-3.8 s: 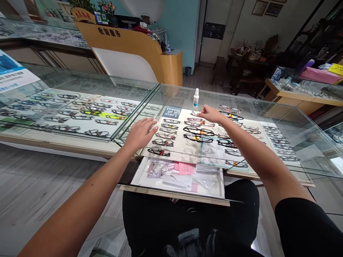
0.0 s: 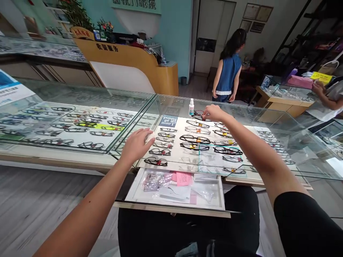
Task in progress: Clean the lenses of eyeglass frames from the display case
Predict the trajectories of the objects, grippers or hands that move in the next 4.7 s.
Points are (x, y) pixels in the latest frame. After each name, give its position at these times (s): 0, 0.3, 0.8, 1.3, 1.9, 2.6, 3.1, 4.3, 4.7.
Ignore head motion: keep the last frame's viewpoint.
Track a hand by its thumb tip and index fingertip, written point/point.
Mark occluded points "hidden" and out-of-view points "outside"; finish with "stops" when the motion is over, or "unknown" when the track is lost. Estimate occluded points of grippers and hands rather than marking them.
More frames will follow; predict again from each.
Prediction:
small white spray bottle: (191, 108) (191, 108) (191, 108) (187, 107) (209, 99) (254, 117) (250, 117) stops
black eyeglasses with pink temple accents: (228, 151) (228, 151) (228, 151) (228, 151) (228, 151) (228, 151) (241, 144) (212, 105) (213, 105)
left hand: (154, 138)/(154, 133) (154, 138)/(154, 134) (153, 138)/(154, 134) (153, 139)/(153, 134) (152, 138)/(152, 132) (219, 147)/(218, 145) (237, 146)/(230, 147) (214, 106)/(209, 110) (215, 107)/(211, 108)
right hand: (203, 116)/(203, 119) (201, 117)/(201, 120) (198, 118)/(198, 119) (186, 110)/(190, 105) (203, 99)/(205, 100) (245, 109)/(248, 117) (241, 110)/(242, 119) (211, 111)/(213, 118) (214, 109)/(212, 116)

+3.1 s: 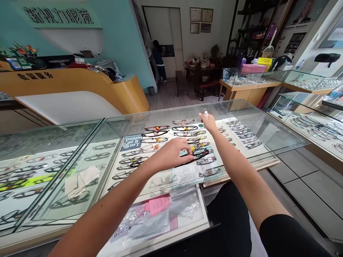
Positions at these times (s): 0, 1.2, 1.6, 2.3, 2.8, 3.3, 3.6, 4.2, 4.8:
black eyeglasses with pink temple accents: (197, 153) (157, 121) (157, 121) (160, 123) (161, 123) (147, 117) (153, 120) (158, 117) (224, 85)
left hand: (194, 156)/(189, 159) (153, 123)/(155, 126) (154, 123)/(156, 124) (158, 124)/(158, 128) (160, 125)/(159, 128) (148, 119)/(149, 122) (154, 123)/(154, 125) (156, 121)/(159, 121) (204, 121)/(198, 108)
right hand: (198, 112)/(203, 120) (155, 127)/(163, 133) (157, 125)/(161, 131) (170, 115)/(177, 108) (168, 123)/(172, 111) (175, 125)/(173, 115) (160, 129)/(159, 119) (157, 127)/(154, 119) (217, 90)/(218, 84)

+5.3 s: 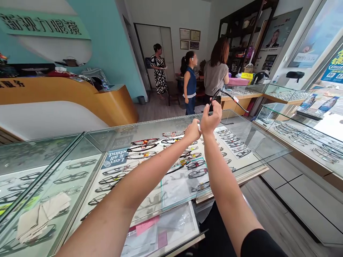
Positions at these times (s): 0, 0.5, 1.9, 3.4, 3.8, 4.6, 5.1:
small white spray bottle: (199, 128) (182, 126) (109, 152) (104, 140) (109, 147) (103, 150) (103, 150)
beige cleaning cloth: (42, 216) (42, 216) (42, 216) (42, 216) (42, 216) (48, 216) (51, 216)
black eyeglasses with pink temple accents: (215, 100) (210, 102) (143, 140) (150, 135) (152, 134) stops
left hand: (201, 131)/(201, 124) (180, 116)/(180, 119) (87, 131)/(116, 155) (115, 138)/(112, 140) (117, 150)/(114, 143) (84, 141)/(66, 129) (54, 210)/(35, 217)
right hand: (209, 105)/(209, 100) (205, 106)/(205, 100) (141, 145)/(141, 146) (147, 137)/(147, 138) (150, 135)/(149, 137) stops

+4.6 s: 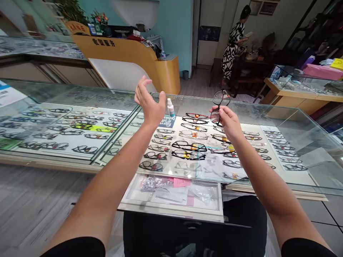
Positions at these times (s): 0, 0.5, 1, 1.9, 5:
beige cleaning cloth: (134, 142) (135, 143) (135, 143) (209, 116) (209, 109)
black eyeglasses with pink temple accents: (219, 107) (219, 108) (218, 108) (223, 104) (209, 95)
left hand: (161, 96)/(153, 82) (135, 139)/(125, 139) (137, 140)/(127, 142) (208, 104)/(198, 108) (210, 104)/(209, 110)
right hand: (219, 108)/(213, 109) (217, 108)/(212, 109) (216, 109)/(211, 109) (225, 107)/(215, 108) (230, 99)/(224, 95)

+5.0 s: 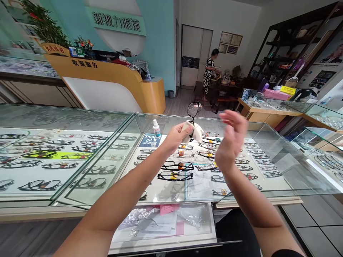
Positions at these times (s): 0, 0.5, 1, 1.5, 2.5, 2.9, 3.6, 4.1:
beige cleaning cloth: (194, 131) (196, 138) (198, 140) (196, 139) (189, 129) (189, 129) (189, 129) (186, 131)
black eyeglasses with pink temple accents: (193, 119) (198, 126) (199, 127) (199, 128) (194, 133) (193, 134) (194, 134) (190, 137)
left hand: (194, 127)/(194, 131) (203, 138)/(199, 137) (201, 132)/(197, 141) (199, 129)/(197, 136) (190, 123)/(192, 128) (198, 132)/(191, 129) (197, 135)/(191, 125) (190, 120)/(187, 129)
right hand: (211, 122)/(205, 118) (198, 128)/(195, 129) (200, 127)/(197, 129) (199, 127)/(196, 130) (195, 133)/(194, 136) (194, 135)/(192, 138) (194, 132)/(193, 137) (190, 135)/(187, 140)

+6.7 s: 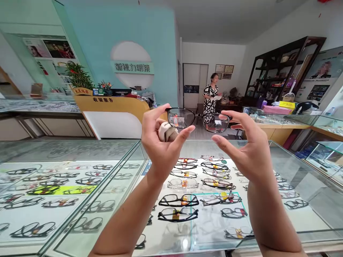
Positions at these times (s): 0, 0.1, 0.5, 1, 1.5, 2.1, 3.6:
black eyeglasses with pink temple accents: (199, 120) (198, 121) (198, 119) (201, 116) stops
left hand: (195, 127)/(170, 109) (195, 126)/(172, 109) (195, 125)/(175, 111) (195, 124)/(181, 112) (194, 124)/(178, 111) (193, 123)/(180, 112) (196, 124)/(182, 116)
right hand: (213, 136)/(220, 115) (212, 133)/(219, 114) (212, 131)/(221, 114) (217, 125)/(221, 109) stops

